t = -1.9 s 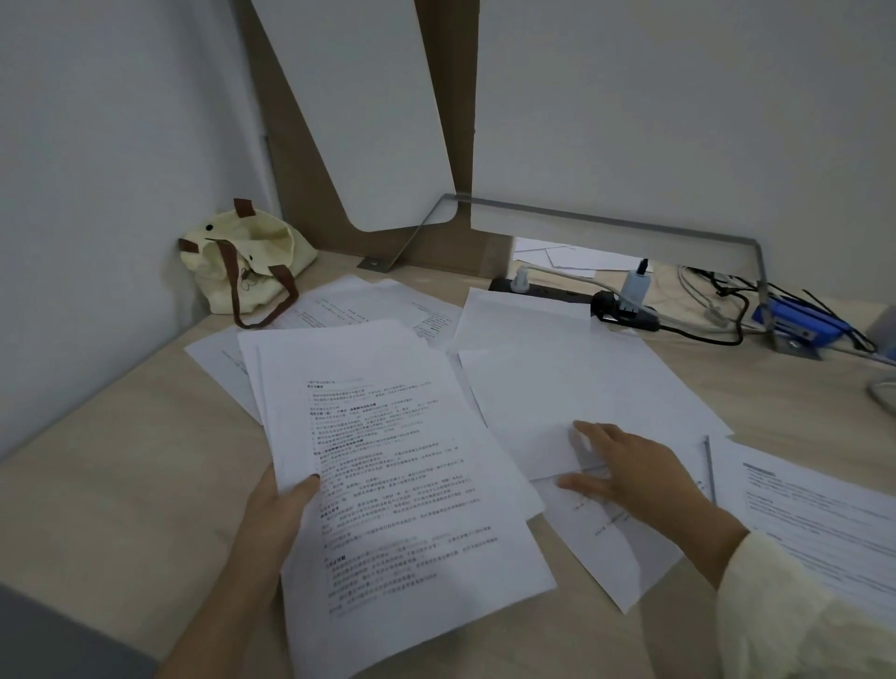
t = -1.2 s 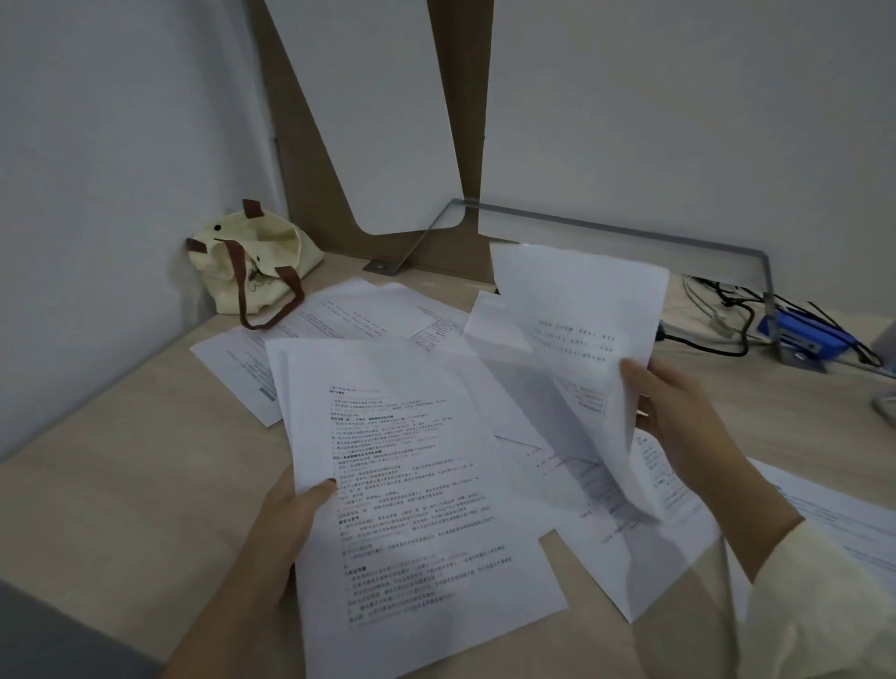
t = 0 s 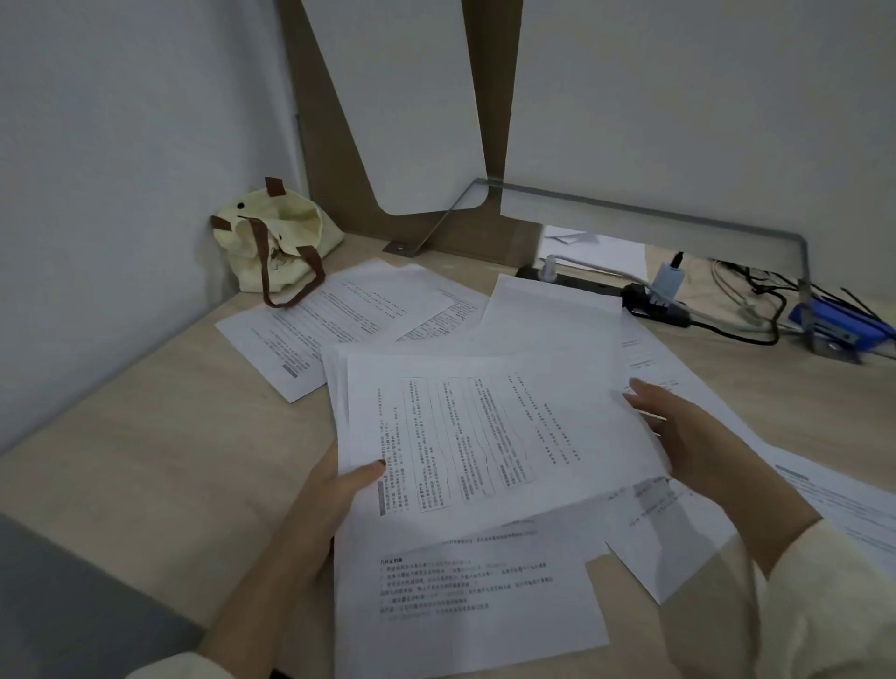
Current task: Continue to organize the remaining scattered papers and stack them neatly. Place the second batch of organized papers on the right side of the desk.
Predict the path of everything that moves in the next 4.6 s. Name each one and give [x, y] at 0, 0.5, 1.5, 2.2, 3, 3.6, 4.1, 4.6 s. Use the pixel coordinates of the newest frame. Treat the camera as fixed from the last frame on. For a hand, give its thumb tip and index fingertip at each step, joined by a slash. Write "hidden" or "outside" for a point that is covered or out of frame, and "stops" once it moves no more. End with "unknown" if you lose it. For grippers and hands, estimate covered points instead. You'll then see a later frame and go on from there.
bundle of printed papers: [462, 567] [447, 511] [466, 428] [524, 330] [789, 506] outside outside hidden
printed sheet with text boxes: [490, 437] [523, 398] [485, 392] [525, 322] [795, 499] outside outside outside
left hand: [390, 463]/[387, 433] [349, 440]/[366, 435] [390, 399]/[402, 349] [430, 358]/[426, 303] [660, 440]/[680, 450] [778, 552]/[752, 555] [736, 515]/[704, 491] [510, 411]/[484, 370]
right hand: [623, 384]/[610, 387] [602, 454]/[595, 451] [553, 390]/[531, 382] [614, 352]/[602, 318] outside outside outside [608, 441]/[607, 388]

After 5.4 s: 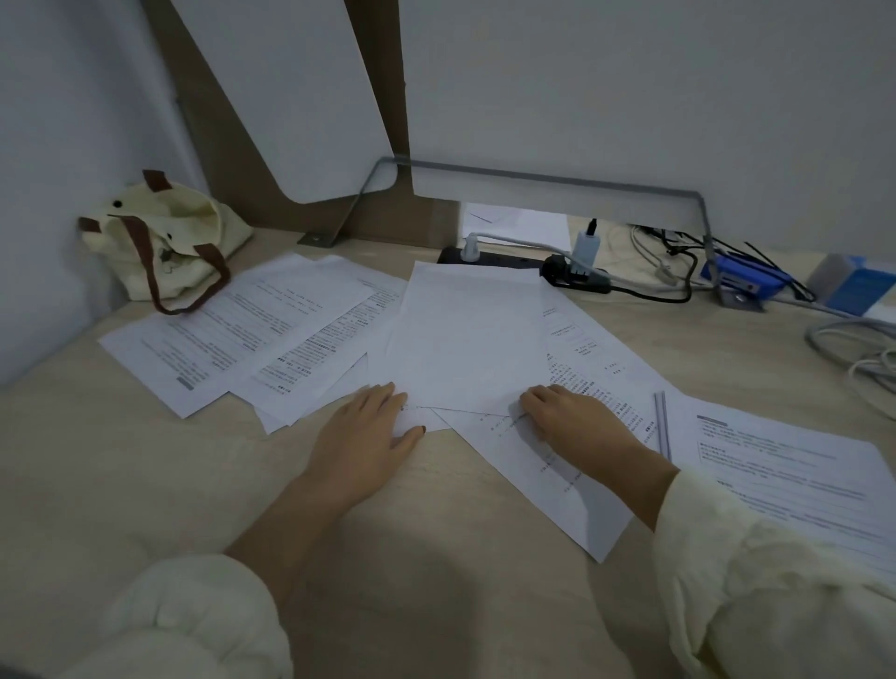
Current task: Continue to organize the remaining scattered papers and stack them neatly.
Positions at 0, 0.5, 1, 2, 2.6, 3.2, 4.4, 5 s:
printed sheet with text boxes: [466, 333] [478, 324] [503, 299] [384, 420] [389, 427] [351, 453] [358, 508] hidden
sheet of dense printed text: [560, 427] [560, 427] [560, 427] [558, 400] [562, 395] [558, 331] [356, 483] [317, 481]
printed sheet with text boxes: [577, 333] [577, 333] [577, 333] [577, 333] [577, 333] [577, 333] [554, 363] [430, 381]
left hand: [422, 419]/[406, 378] [398, 350]/[351, 291] [404, 291]/[406, 266] [364, 439]/[372, 454] [384, 403]/[366, 339] [291, 409]/[297, 412] [299, 464]/[301, 439] [240, 475]/[259, 451]
right hand: [540, 409]/[524, 402] [575, 312]/[567, 313] [715, 180]/[705, 170] [523, 460]/[531, 435] [533, 454]/[528, 431] [605, 375]/[588, 402] [523, 424]/[535, 371] [424, 402]/[428, 362]

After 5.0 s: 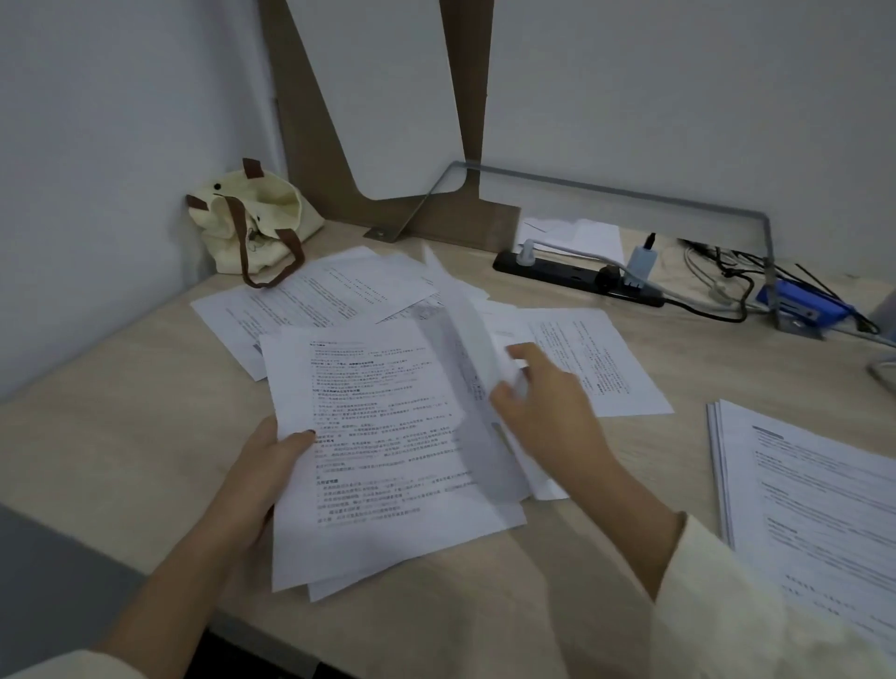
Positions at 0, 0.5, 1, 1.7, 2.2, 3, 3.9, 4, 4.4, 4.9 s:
thick stack of printed papers: [819, 511] [819, 511] [819, 511] [819, 511] [819, 511] [819, 511] [819, 511] [819, 511] [819, 511] outside
printed sheet with text boxes: [483, 371] [408, 417] [406, 430] [392, 441] [420, 432] hidden hidden hidden hidden hidden
sheet of dense printed text: [574, 361] [574, 361] [548, 362] [546, 344] [564, 366] [450, 452] [551, 319] [546, 327] [688, 418] outside
left hand: [319, 427]/[336, 408] [333, 436]/[327, 414] [316, 430]/[315, 413] [308, 434]/[312, 422] [362, 452]/[360, 419] [387, 460]/[392, 406] [440, 350]/[442, 316] [443, 378]/[447, 333] [572, 394]/[575, 378] [766, 544]/[760, 503]
right hand: [495, 377]/[499, 342] [466, 379]/[467, 363] [567, 412]/[578, 378] [637, 354]/[633, 356] [578, 340]/[566, 343] [482, 433]/[477, 407] [638, 370]/[630, 340] [626, 396]/[611, 366] [797, 453]/[763, 446] outside

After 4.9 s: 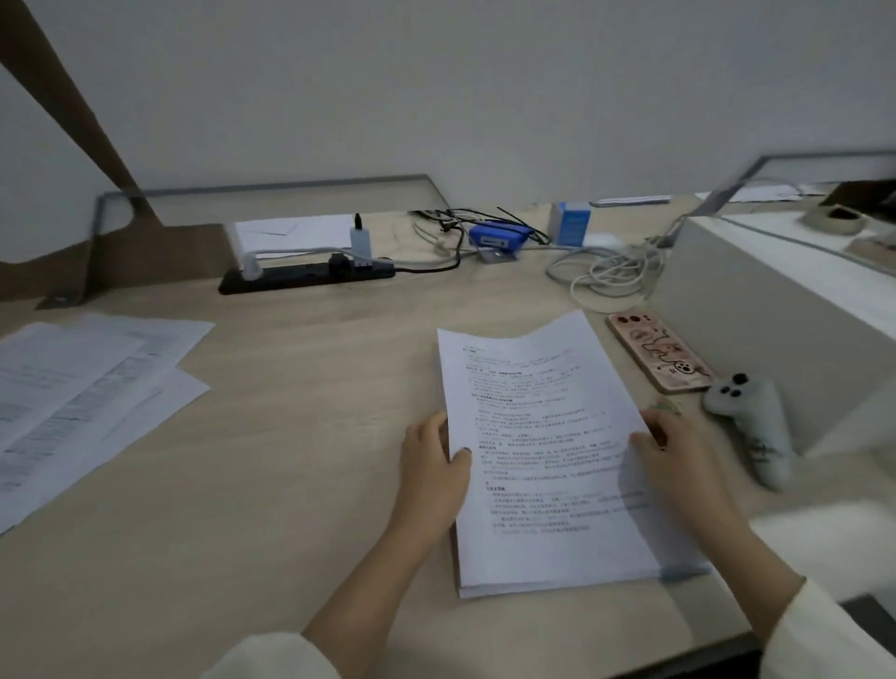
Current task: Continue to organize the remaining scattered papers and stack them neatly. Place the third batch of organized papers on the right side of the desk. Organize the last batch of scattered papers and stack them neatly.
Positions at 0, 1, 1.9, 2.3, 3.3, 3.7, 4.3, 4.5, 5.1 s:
thick stack of printed papers: [553, 455] [331, 421] stops
sheet of dense printed text: [549, 448] [336, 417] stops
printed sheet with text boxes: [49, 378] [49, 378] [49, 378] outside outside outside outside outside outside
sheet of dense printed text: [98, 385] [98, 385] [98, 385] outside outside outside outside outside hidden
left hand: [467, 449]/[465, 416] [172, 425]/[149, 392] outside outside outside [32, 622]/[30, 538] outside outside outside
right hand: [636, 438]/[619, 422] [401, 400]/[407, 362] [89, 480]/[126, 434] [71, 492]/[75, 494] [82, 507]/[57, 514] [88, 515]/[66, 492] outside outside outside

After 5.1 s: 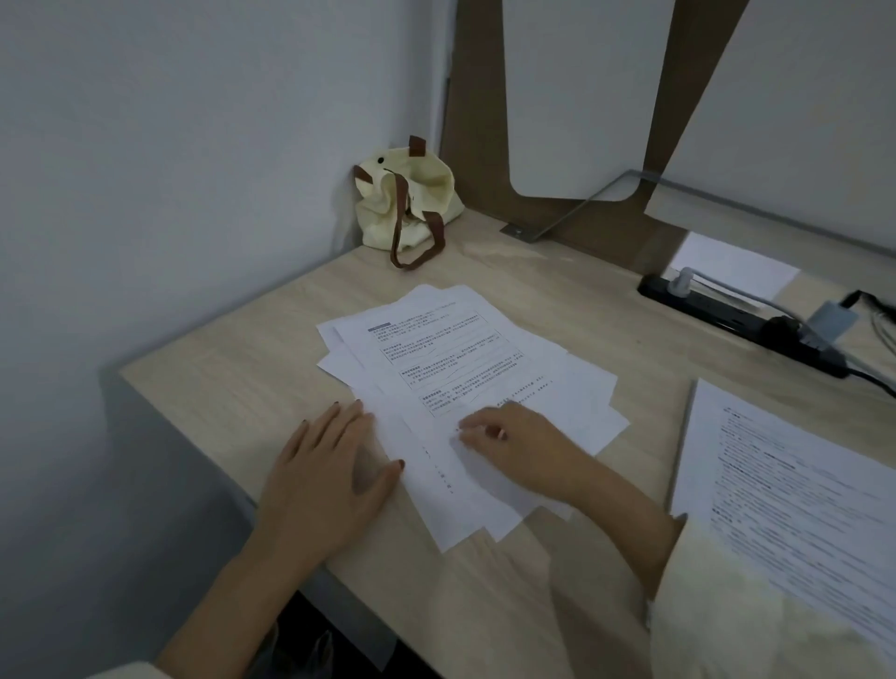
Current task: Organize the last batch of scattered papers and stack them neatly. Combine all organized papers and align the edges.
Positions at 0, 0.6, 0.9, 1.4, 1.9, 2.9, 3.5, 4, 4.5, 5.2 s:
thick stack of printed papers: [798, 518] [798, 518] [798, 518] [798, 518] [798, 518] [798, 518] [820, 576] [816, 585] outside outside
printed sheet with text boxes: [469, 392] [469, 408] [471, 416] [505, 377] [860, 318] [895, 499] [816, 564] [812, 574] outside outside
printed paper sheet: [427, 469] [409, 466] [399, 474] [400, 387] [692, 185] hidden hidden hidden hidden hidden
left hand: [410, 468]/[370, 396] [428, 442]/[371, 372] [426, 444]/[374, 371] [417, 379]/[406, 358] [700, 354]/[721, 316] [802, 446]/[803, 422] [739, 504]/[747, 486] [711, 502]/[726, 516] [836, 463]/[825, 436] outside
right hand: [461, 427]/[457, 415] [526, 379]/[543, 386] [524, 384]/[535, 393] [597, 386]/[580, 361] outside outside outside outside/[888, 594] outside outside

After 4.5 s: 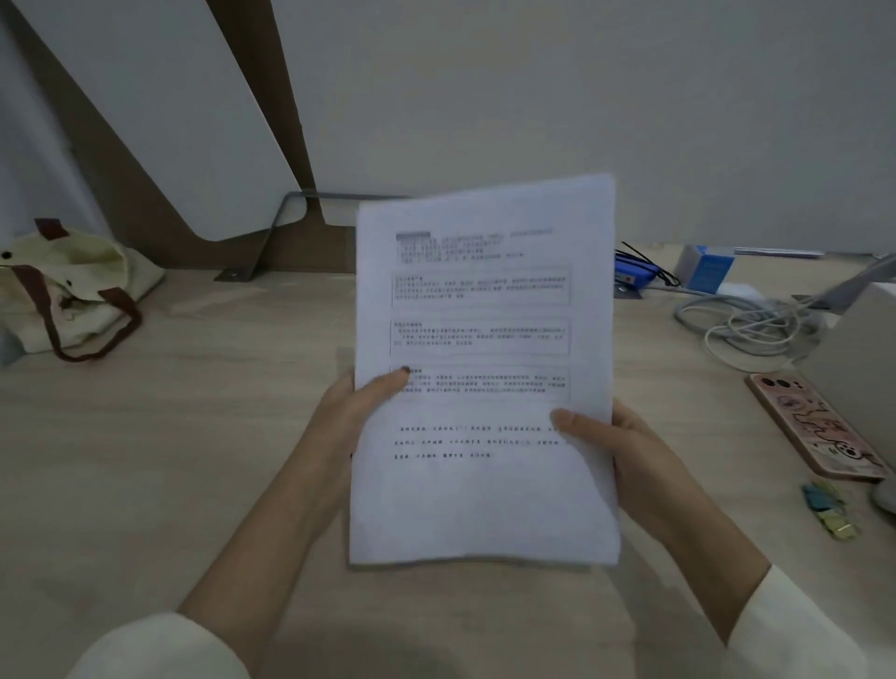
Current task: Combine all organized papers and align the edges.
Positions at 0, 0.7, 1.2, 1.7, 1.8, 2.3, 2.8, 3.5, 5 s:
thick stack of printed papers: [483, 378] [504, 347] [508, 357] [519, 333] [518, 358] [514, 360] [514, 369] [515, 377] [484, 393]
printed sheet with text boxes: [483, 378] [504, 346] [508, 355] [520, 332] [519, 357] [514, 360] [515, 369] [515, 376] [482, 391]
left hand: [415, 373]/[420, 355] [429, 348]/[425, 315] [366, 152]/[394, 145] [412, 178]/[406, 171] [426, 261]/[426, 230] [431, 195]/[342, 125] [609, 193]/[605, 153] [572, 237]/[570, 238] [366, 422]/[381, 399]
right hand: [553, 417]/[532, 386] [568, 365]/[551, 329] [572, 372]/[554, 338] [599, 342]/[577, 318] [592, 352]/[572, 323] [585, 365]/[564, 339] [589, 370]/[567, 345] [585, 365]/[564, 335] [589, 405]/[574, 391]

